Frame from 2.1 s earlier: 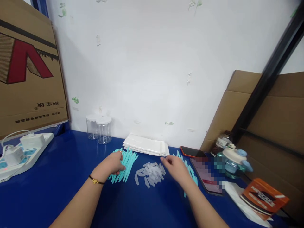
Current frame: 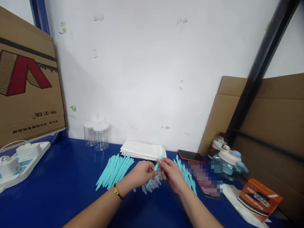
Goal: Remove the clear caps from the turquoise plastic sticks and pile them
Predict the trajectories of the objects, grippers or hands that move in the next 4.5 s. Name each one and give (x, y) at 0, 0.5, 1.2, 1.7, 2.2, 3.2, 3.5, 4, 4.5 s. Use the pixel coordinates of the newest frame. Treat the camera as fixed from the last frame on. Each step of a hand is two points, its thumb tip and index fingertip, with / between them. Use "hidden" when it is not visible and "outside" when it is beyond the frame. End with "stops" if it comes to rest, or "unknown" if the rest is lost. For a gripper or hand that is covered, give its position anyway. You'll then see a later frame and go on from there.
turquoise plastic stick: (156, 168) (140, 172) hidden hidden hidden hidden hidden hidden hidden
turquoise plastic stick: hidden hidden (178, 170) (153, 169) (149, 177) hidden hidden hidden hidden
clear plastic cap: (162, 156) (164, 162) hidden hidden hidden hidden hidden hidden hidden
clear plastic cap: hidden hidden hidden (160, 156) (169, 155) hidden hidden hidden hidden
clear plastic cap: hidden hidden hidden hidden hidden hidden (161, 173) (161, 172) (161, 166)
left hand: (159, 173)/(154, 178) (142, 175)/(136, 179) (130, 166)/(126, 163) (154, 174)/(151, 176) (149, 180)/(144, 183) (138, 167)/(135, 164) (152, 177)/(150, 175) (153, 182)/(152, 180) (149, 169)/(148, 160)
right hand: (160, 161)/(160, 166) (165, 158)/(163, 163) (176, 166)/(179, 167) (157, 163)/(159, 166) (169, 153)/(166, 157) (173, 169)/(175, 169) (171, 167)/(171, 168) (170, 174)/(169, 174) (167, 173)/(168, 174)

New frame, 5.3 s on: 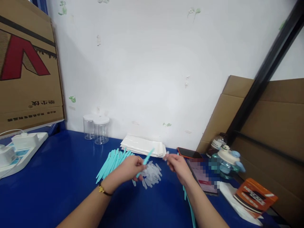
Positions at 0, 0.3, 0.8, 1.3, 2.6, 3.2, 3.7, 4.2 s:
turquoise plastic stick: hidden hidden (175, 162) (153, 159) hidden hidden hidden hidden
turquoise plastic stick: hidden hidden hidden hidden (180, 171) (155, 165) (137, 162) hidden
clear plastic cap: hidden hidden hidden hidden hidden (160, 151) (160, 161) hidden
left hand: (146, 166)/(144, 169) (124, 161)/(124, 155) (128, 161)/(126, 157) (154, 162)/(153, 162) (130, 161)/(128, 155) (158, 172)/(153, 177) (137, 169)/(136, 163) (126, 164)/(125, 157)
right hand: (165, 155)/(163, 161) (163, 161)/(166, 166) (175, 166)/(177, 164) (158, 167)/(159, 170) (178, 164)/(181, 164) (159, 157)/(158, 163) (159, 160)/(161, 166) (180, 168)/(183, 168)

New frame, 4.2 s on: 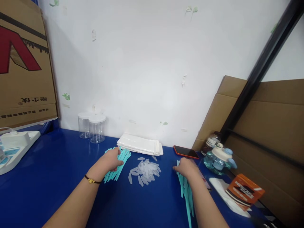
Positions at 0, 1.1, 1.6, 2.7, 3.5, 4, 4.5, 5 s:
turquoise plastic stick: hidden (176, 177) (151, 167) hidden hidden hidden hidden hidden
turquoise plastic stick: hidden hidden hidden hidden hidden hidden (148, 171) (141, 172)
left hand: (122, 162)/(121, 155) (145, 167)/(143, 165) (154, 170)/(153, 178) (123, 158)/(120, 151) (136, 158)/(135, 154) (138, 159)/(137, 155) (150, 164)/(149, 167) (144, 167)/(141, 172)
right hand: (176, 166)/(179, 166) (170, 165)/(172, 166) (159, 153)/(159, 158) (173, 161)/(176, 161) (175, 162)/(174, 162) (173, 169)/(172, 166) (162, 152)/(161, 150) (163, 151)/(162, 150)

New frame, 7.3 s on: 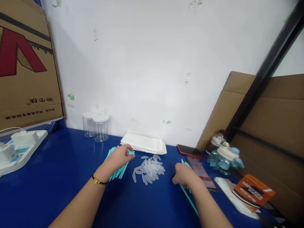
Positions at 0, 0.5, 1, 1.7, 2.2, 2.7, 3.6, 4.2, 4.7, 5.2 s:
turquoise plastic stick: (188, 198) (152, 173) hidden hidden hidden hidden hidden hidden hidden hidden
turquoise plastic stick: hidden hidden hidden (179, 172) (150, 171) (126, 169) hidden hidden hidden hidden
turquoise plastic stick: hidden hidden hidden hidden hidden hidden (181, 175) (182, 176) (164, 168) (152, 171)
left hand: (135, 155)/(132, 153) (160, 174)/(155, 180) (128, 157)/(125, 154) (147, 159)/(145, 157) (156, 169)/(150, 173) (126, 160)/(126, 155) (135, 157)/(130, 157) (138, 158)/(134, 159) (159, 170)/(157, 169) (156, 172)/(150, 178)
right hand: (178, 183)/(177, 179) (164, 154)/(164, 156) (169, 156)/(168, 156) (176, 155)/(176, 159) (162, 152)/(162, 156) (157, 159)/(158, 163) (186, 166)/(186, 164) (178, 166)/(181, 167) (166, 154)/(166, 158) (175, 146)/(169, 149)

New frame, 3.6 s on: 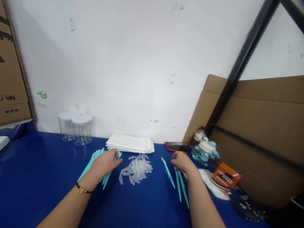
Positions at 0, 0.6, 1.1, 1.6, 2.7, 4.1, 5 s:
turquoise plastic stick: (168, 172) (169, 173) (151, 167) (139, 172) hidden hidden hidden
turquoise plastic stick: hidden hidden hidden hidden hidden (180, 185) (131, 173)
left hand: (121, 159)/(116, 159) (125, 159)/(120, 161) (146, 170)/(144, 169) (143, 172)/(137, 179) (127, 158)/(125, 155) (118, 156)/(116, 154) (135, 168)/(133, 170)
right hand: (172, 163)/(172, 161) (166, 163)/(168, 164) (153, 153)/(153, 157) (161, 145)/(156, 148) (171, 153)/(172, 156) (171, 169)/(171, 164) (153, 150)/(155, 155)

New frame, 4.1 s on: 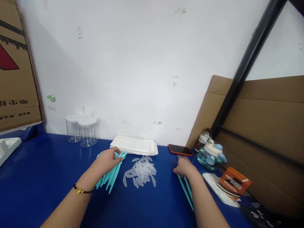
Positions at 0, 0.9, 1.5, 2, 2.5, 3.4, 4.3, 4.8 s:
turquoise plastic stick: (185, 189) (135, 176) (125, 173) (125, 173) hidden hidden hidden hidden
turquoise plastic stick: hidden hidden (191, 193) (191, 193) (191, 193) (144, 175) (123, 176) (123, 176)
pile of clear plastic caps: (142, 171) (142, 171) (142, 171) (142, 171) (142, 171) (142, 171) (137, 174) (147, 166)
left hand: (122, 158)/(120, 155) (139, 170)/(136, 172) (120, 158)/(117, 156) (126, 160)/(124, 160) (138, 168)/(138, 170) (150, 175)/(146, 179) (120, 168)/(119, 161) (128, 165)/(131, 162)
right hand: (175, 172)/(175, 167) (157, 152)/(159, 158) (181, 167)/(185, 170) (171, 173)/(171, 167) (166, 175)/(167, 175) (148, 160)/(152, 163) (141, 170)/(141, 160) (132, 173)/(131, 164)

